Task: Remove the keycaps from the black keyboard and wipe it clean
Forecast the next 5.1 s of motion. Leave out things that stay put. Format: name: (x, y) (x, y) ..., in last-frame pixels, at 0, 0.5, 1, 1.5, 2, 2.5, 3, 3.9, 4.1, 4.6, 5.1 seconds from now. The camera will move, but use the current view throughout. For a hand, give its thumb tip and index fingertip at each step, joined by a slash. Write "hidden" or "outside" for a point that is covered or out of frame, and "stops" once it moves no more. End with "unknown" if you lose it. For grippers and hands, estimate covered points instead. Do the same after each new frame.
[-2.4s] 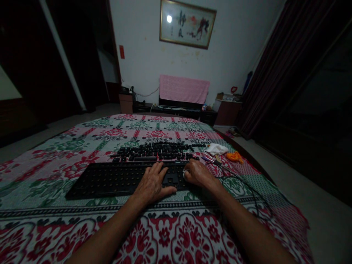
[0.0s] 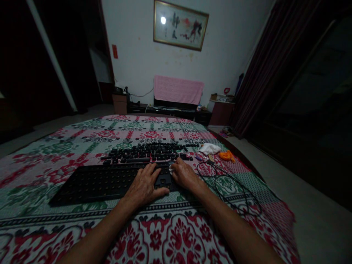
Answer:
small crumpled white wipe: (171, 169) (173, 170) (169, 172) (173, 176) (172, 174) (173, 176) (172, 177) (174, 177) (174, 178) (177, 175) (175, 177)
right hand: (174, 171)/(173, 171) (177, 171)/(175, 169) (175, 172)/(171, 170) (177, 174)/(174, 173) (175, 177)/(172, 174) (176, 180)/(173, 179) (176, 181)/(173, 180) (179, 181)/(174, 177) (174, 183)/(173, 178) (181, 177)/(177, 175) (180, 178)/(175, 171)

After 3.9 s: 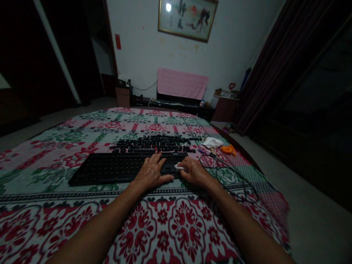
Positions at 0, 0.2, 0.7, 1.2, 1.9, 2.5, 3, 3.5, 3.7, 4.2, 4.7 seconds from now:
small crumpled white wipe: (178, 166) (178, 167) (182, 165) (179, 167) (178, 168) (177, 165) (187, 163) (185, 165) (190, 161) (186, 165) (186, 164)
right hand: (183, 170)/(178, 167) (179, 172)/(177, 167) (185, 167)/(181, 165) (184, 167)/(179, 161) (182, 169)/(177, 168) (183, 166)/(178, 166) (191, 163)/(187, 164) (189, 166)/(185, 167) (194, 160)/(191, 160) (190, 168)/(186, 166) (190, 168)/(186, 166)

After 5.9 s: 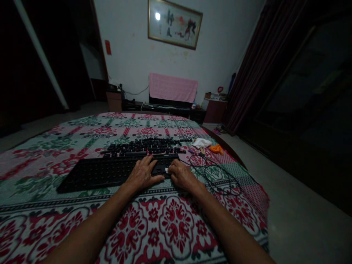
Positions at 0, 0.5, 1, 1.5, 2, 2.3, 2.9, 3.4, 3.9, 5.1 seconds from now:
small crumpled white wipe: (167, 170) (172, 170) (178, 163) (181, 165) (180, 168) (178, 170) (186, 163) (179, 171) (180, 166) (168, 173)
right hand: (173, 174)/(169, 173) (176, 170)/(175, 171) (184, 164)/(179, 163) (185, 165)/(182, 164) (184, 168)/(180, 166) (184, 171)/(179, 171) (188, 165)/(183, 163) (185, 170)/(181, 172) (185, 168)/(181, 168) (175, 174)/(169, 175)

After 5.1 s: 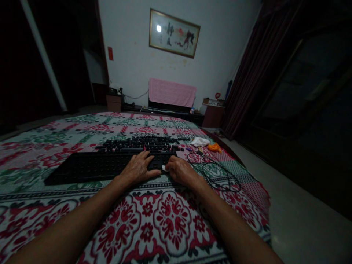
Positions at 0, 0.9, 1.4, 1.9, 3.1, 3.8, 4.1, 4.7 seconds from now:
small crumpled white wipe: (164, 168) (173, 168) (168, 165) (177, 164) (165, 165) (163, 159) (165, 161) (146, 158)
left hand: (158, 172)/(154, 157) (159, 172)/(154, 157) (159, 172)/(154, 157) (159, 172)/(154, 157) (158, 175)/(154, 157) (159, 161)/(162, 160) (164, 166)/(167, 158) (145, 159)/(145, 160)
right hand: (172, 169)/(166, 170) (179, 167)/(175, 168) (175, 165)/(169, 167) (181, 163)/(178, 164) (171, 166)/(165, 166) (164, 160)/(165, 159) (165, 159)/(166, 160) (165, 157)/(162, 155)

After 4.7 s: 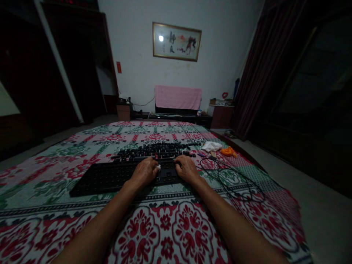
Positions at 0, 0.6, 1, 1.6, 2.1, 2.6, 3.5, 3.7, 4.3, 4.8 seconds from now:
small crumpled white wipe: (158, 167) (171, 158) (164, 160) (163, 160) (165, 159) (162, 161) (169, 164) (166, 164) (169, 165) hidden
left hand: (158, 168)/(158, 168) (170, 156)/(172, 158) (159, 159)/(164, 160) (158, 158)/(164, 161) (160, 159)/(166, 160) (160, 161)/(163, 160) (165, 164)/(169, 167) (163, 164)/(165, 166) (165, 164)/(170, 167) (169, 163)/(171, 164)

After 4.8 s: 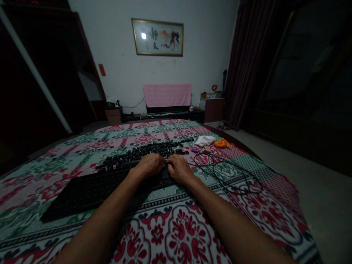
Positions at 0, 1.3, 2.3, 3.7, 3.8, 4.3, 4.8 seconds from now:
small crumpled white wipe: hidden (154, 166) (155, 167) (159, 166) (162, 167) (157, 166) (159, 163)
left hand: (159, 165)/(163, 165) (150, 165)/(155, 164) (153, 168)/(154, 170) (155, 167)/(159, 167) (158, 167)/(161, 167) (153, 166)/(156, 166) (156, 163)/(159, 159)

